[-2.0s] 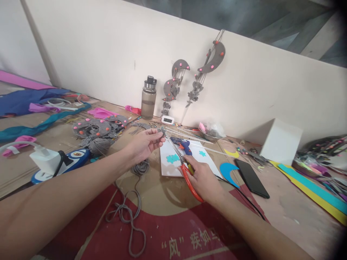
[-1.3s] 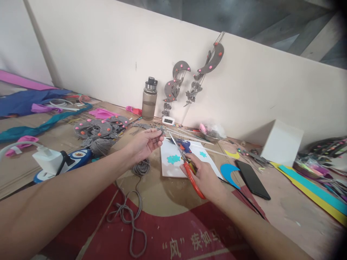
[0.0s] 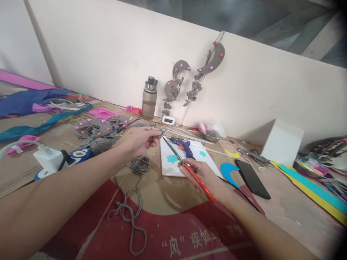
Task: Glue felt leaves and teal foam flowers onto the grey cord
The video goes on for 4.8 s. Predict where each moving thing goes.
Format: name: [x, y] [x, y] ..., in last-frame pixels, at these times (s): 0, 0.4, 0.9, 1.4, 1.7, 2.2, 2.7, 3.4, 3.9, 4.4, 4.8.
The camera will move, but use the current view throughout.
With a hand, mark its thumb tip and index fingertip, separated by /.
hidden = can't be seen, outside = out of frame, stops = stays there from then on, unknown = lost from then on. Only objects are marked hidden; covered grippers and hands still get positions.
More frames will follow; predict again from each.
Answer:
right hand: [180, 169]/[181, 172] [180, 169]/[182, 174] [181, 168]/[180, 164] [182, 167]/[181, 161] [182, 166]/[181, 160] [180, 167]/[180, 163] [181, 168]/[180, 168] [182, 167]/[180, 163] [183, 166]/[181, 167] [187, 164]/[186, 151] [185, 166]/[184, 155]

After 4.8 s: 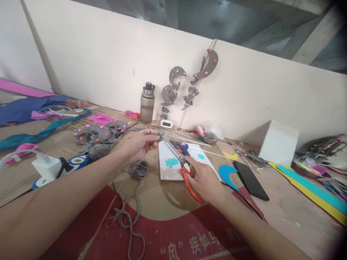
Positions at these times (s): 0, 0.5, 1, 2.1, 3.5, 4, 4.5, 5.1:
red and yellow handled scissors: [183, 165] [182, 165] [183, 166] [181, 168] [189, 167] stops
grey felt and teal foam flower: [161, 136] [160, 134] [158, 134] [159, 136] [167, 140] stops
left hand: [161, 138]/[157, 136] [160, 137]/[157, 137] [160, 137]/[157, 136] [161, 139]/[155, 141] [168, 144]/[164, 144] [171, 148]/[170, 148] stops
right hand: [183, 170]/[182, 159] [181, 170]/[180, 162] [180, 172]/[180, 169] [181, 172]/[181, 162] [190, 174]/[190, 160] [188, 174]/[189, 160] [188, 177]/[187, 162] [187, 176]/[185, 165]

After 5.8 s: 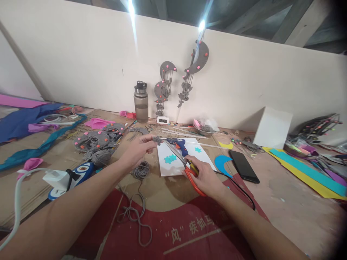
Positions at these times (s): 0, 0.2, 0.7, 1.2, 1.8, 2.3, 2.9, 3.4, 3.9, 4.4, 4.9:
red and yellow handled scissors: [185, 165] [185, 166] [183, 167] [184, 167] [184, 167] [189, 164] [181, 171] [177, 182] stops
grey felt and teal foam flower: [157, 140] [157, 141] [157, 142] [158, 143] [158, 144] [158, 140] [152, 136] [157, 141] [161, 142] [158, 141] [163, 142]
left hand: [158, 144]/[157, 145] [157, 145]/[155, 147] [154, 148]/[156, 149] [154, 149]/[158, 149] [157, 149]/[157, 150] [158, 141]/[155, 144] [154, 137]/[153, 137] [160, 143]/[156, 143] [162, 145]/[159, 146] [160, 143]/[157, 143] [164, 147]/[162, 144]
right hand: [185, 171]/[183, 160] [184, 173]/[183, 161] [185, 174]/[182, 162] [186, 173]/[182, 163] [185, 173]/[181, 163] [186, 169]/[185, 158] [184, 176]/[182, 166] [180, 170]/[176, 164] [166, 143]/[164, 147] [173, 138]/[172, 149] [167, 142]/[167, 144]

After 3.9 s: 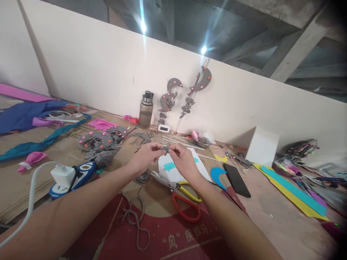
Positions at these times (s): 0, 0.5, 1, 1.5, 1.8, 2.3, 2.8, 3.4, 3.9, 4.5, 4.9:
grey felt and teal foam flower: [166, 148] [162, 147] [166, 149] [167, 149] [169, 147] [164, 147] [165, 151] [164, 156] [163, 150] [164, 150] [162, 160]
left hand: [166, 152]/[163, 152] [164, 149]/[162, 149] [168, 154]/[166, 150] [169, 151]/[167, 150] [167, 149]/[165, 155] [165, 147]/[163, 150] [163, 150]/[162, 150] [167, 152]/[164, 155] [165, 152]/[163, 149] [166, 155]/[164, 148] [153, 146]/[151, 145]
right hand: [170, 150]/[168, 154] [176, 146]/[175, 156] [171, 149]/[170, 151] [171, 147]/[172, 152] [175, 147]/[174, 149] [170, 153]/[168, 148] [169, 152]/[169, 151] [167, 152]/[166, 152] [165, 155]/[166, 155] [165, 155]/[167, 158] [163, 163]/[163, 168]

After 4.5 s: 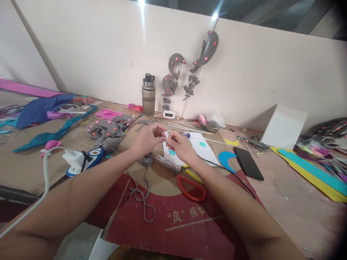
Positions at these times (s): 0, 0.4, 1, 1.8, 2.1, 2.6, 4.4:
red and yellow handled scissors: [179, 171] [179, 171] [178, 171] [193, 171] stops
grey felt and teal foam flower: [168, 135] [166, 144] [167, 142] stops
grey cord bundle: [147, 160] [147, 160] [145, 156] [149, 127] [148, 127] [145, 127] [145, 128]
left hand: [169, 138]/[166, 132] [154, 130]/[153, 129] [148, 154]/[148, 150] [156, 123]/[153, 123] [153, 123]/[149, 121] [148, 123]/[145, 118] unknown
right hand: [167, 139]/[169, 142] [165, 146]/[165, 151] [191, 182]/[181, 170] [155, 155]/[151, 155] [130, 156]/[136, 148] [134, 158]/[137, 152] [164, 129]/[162, 136]

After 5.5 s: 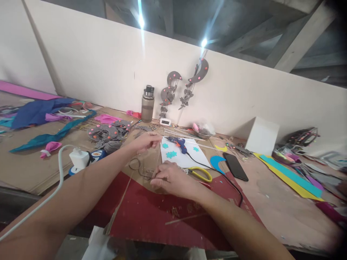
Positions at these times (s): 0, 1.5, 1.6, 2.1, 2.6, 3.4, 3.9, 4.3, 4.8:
grey cord bundle: [147, 141] [152, 147] [154, 146] [148, 136] [146, 138] [148, 140] [147, 140] [149, 142] [148, 139]
left hand: [163, 137]/[158, 141] [156, 133]/[156, 131] [160, 134]/[159, 132] [174, 149]/[174, 147] [170, 142]/[171, 140] [175, 150]/[176, 147] [167, 145]/[163, 146] [167, 149]/[166, 146] [166, 143]/[167, 145]
right hand: [152, 181]/[155, 189] [148, 226]/[156, 211] [161, 180]/[161, 175] [173, 152]/[172, 151] [174, 152]/[173, 149] [172, 154]/[172, 155] [174, 152]/[172, 155] [180, 148]/[174, 150] [176, 148]/[178, 143]

